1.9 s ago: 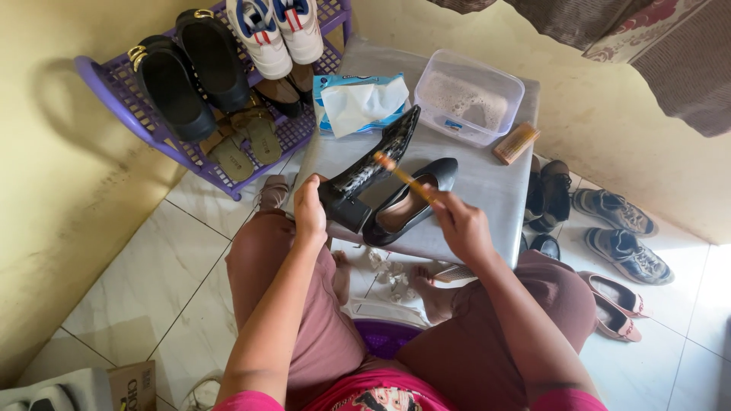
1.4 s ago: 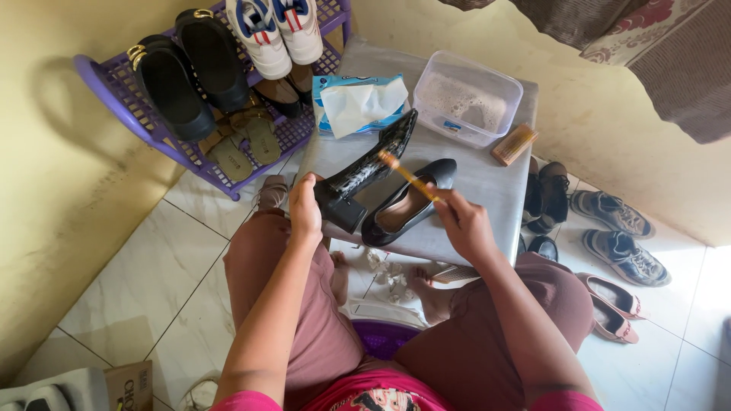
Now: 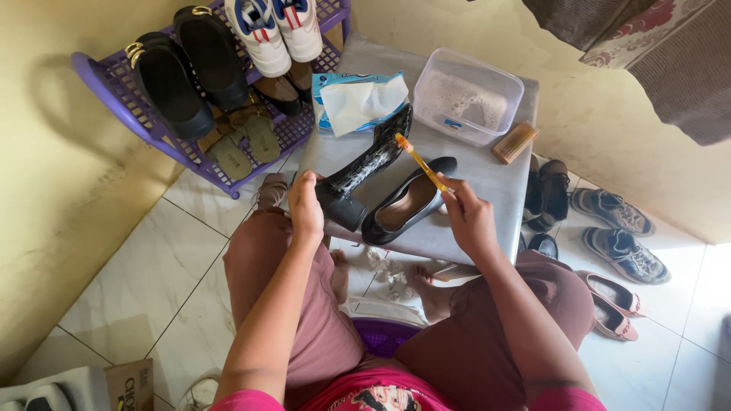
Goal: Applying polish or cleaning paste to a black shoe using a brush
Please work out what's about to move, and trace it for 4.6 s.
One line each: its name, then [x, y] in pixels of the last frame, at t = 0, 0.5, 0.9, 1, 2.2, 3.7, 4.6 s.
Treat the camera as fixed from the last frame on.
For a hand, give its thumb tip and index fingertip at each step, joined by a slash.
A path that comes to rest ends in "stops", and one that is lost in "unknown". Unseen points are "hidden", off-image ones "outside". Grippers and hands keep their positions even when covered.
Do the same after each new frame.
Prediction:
orange toothbrush: [426, 168] [422, 174] [422, 171] [414, 180] stops
right hand: [448, 195]/[440, 180] [444, 197]/[437, 184] [444, 197]/[437, 182] [436, 204]/[429, 190] [443, 202]/[435, 187] stops

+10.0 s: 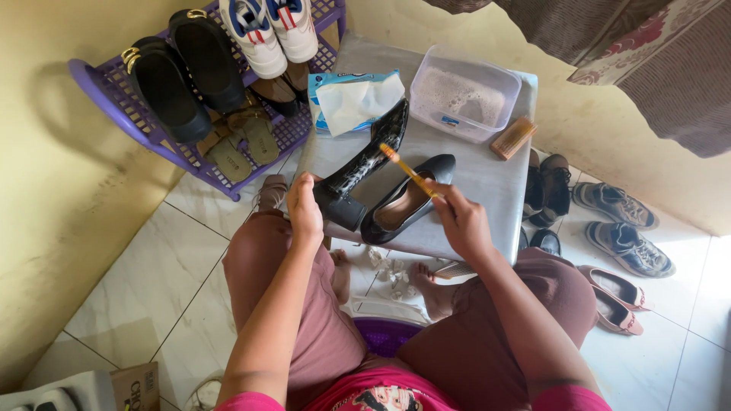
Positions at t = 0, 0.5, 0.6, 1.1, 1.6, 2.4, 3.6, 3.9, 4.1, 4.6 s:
orange toothbrush: [413, 176] [393, 196] [409, 180] [412, 177] [434, 164] [524, 157] [501, 163] stops
left hand: [309, 181]/[320, 188] [310, 180]/[321, 189] [309, 181]/[321, 189] [312, 181]/[323, 188] [309, 179]/[317, 188] [307, 176]/[314, 187] [304, 169]/[316, 179] [297, 167]/[299, 170] [298, 167]/[303, 175] [300, 164]/[299, 167]
right hand: [438, 200]/[429, 186] [419, 215]/[412, 209] [433, 203]/[424, 192] [434, 201]/[425, 190] [455, 191]/[448, 175] [516, 182]/[510, 167] [447, 176]/[447, 167] [400, 131]/[391, 126] [393, 126]/[383, 125] [452, 196]/[454, 187]

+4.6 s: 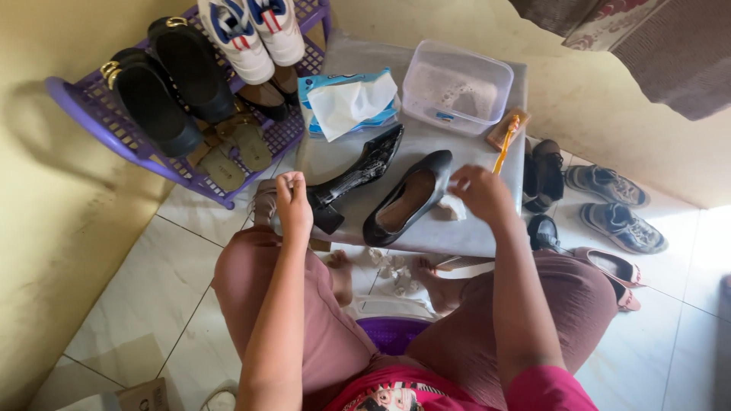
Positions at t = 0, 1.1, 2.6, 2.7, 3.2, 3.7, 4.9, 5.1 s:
black block-heel pump: [408, 199] [408, 199] [414, 211] [415, 211] [418, 205] [397, 197] [383, 208] [383, 208]
crumpled white tissue: [452, 207] [400, 135] [399, 117] [391, 128] [361, 175] [332, 194] [361, 182] [345, 193]
left hand: [297, 172]/[297, 174] [301, 177]/[304, 176] [304, 176]/[308, 176] [304, 176]/[307, 176] [301, 174]/[304, 174] [301, 181]/[310, 181] [303, 171]/[319, 197] [302, 169]/[321, 198]
right hand: [453, 192]/[454, 182] [412, 141]/[398, 134] [411, 115]/[395, 112] [404, 126]/[388, 125] [377, 177]/[358, 173] [354, 197]/[334, 194] [370, 187]/[363, 183] [352, 195]/[349, 196]

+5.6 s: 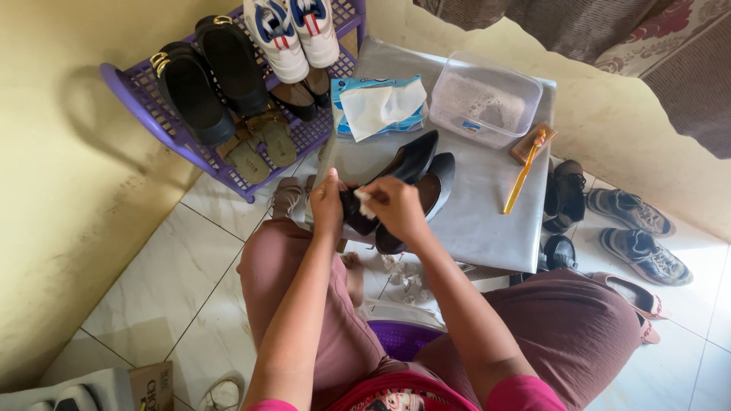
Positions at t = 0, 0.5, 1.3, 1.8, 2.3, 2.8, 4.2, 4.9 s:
orange toothbrush: [524, 172] [524, 172] [524, 172] [524, 172] [524, 172] [524, 172] [531, 169] [557, 136]
crumpled white tissue: [364, 202] [379, 188] [402, 169] [420, 150] [364, 203] [418, 159] [483, 206] [483, 206]
left hand: [334, 168]/[348, 193] [330, 168]/[344, 193] [332, 170]/[345, 197] [333, 170]/[343, 196] [330, 170]/[345, 197] [333, 172]/[343, 199] [375, 185]/[366, 201] [375, 185]/[372, 190]
right hand: [366, 202]/[362, 192] [380, 186]/[378, 185] [410, 173]/[408, 169] [426, 156]/[430, 155] [367, 206]/[367, 199] [421, 169]/[418, 163] [508, 201]/[524, 203] [540, 176]/[543, 180]

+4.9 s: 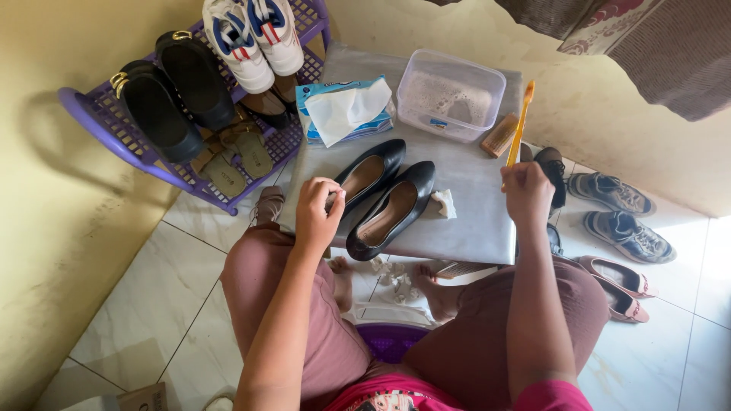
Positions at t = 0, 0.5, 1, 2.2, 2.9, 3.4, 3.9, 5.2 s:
black block-heel pump: [362, 178] [364, 177] [364, 176] [358, 182] [361, 182] [378, 173] [389, 182] [389, 178]
orange toothbrush: [520, 128] [489, 123] [474, 121] [509, 120] [506, 135] stops
left hand: [342, 191]/[339, 196] [343, 191]/[338, 206] [343, 191]/[338, 209] [321, 184]/[320, 200] [343, 197]/[317, 198] [339, 196]/[326, 172] [359, 207]/[341, 184] [372, 214]/[349, 182]
right hand: [508, 168]/[512, 172] [505, 133]/[497, 127] [500, 127]/[489, 122] [544, 145]/[528, 138] [537, 157]/[521, 147] [530, 156]/[515, 145] [531, 156]/[516, 145] [537, 157]/[520, 145]

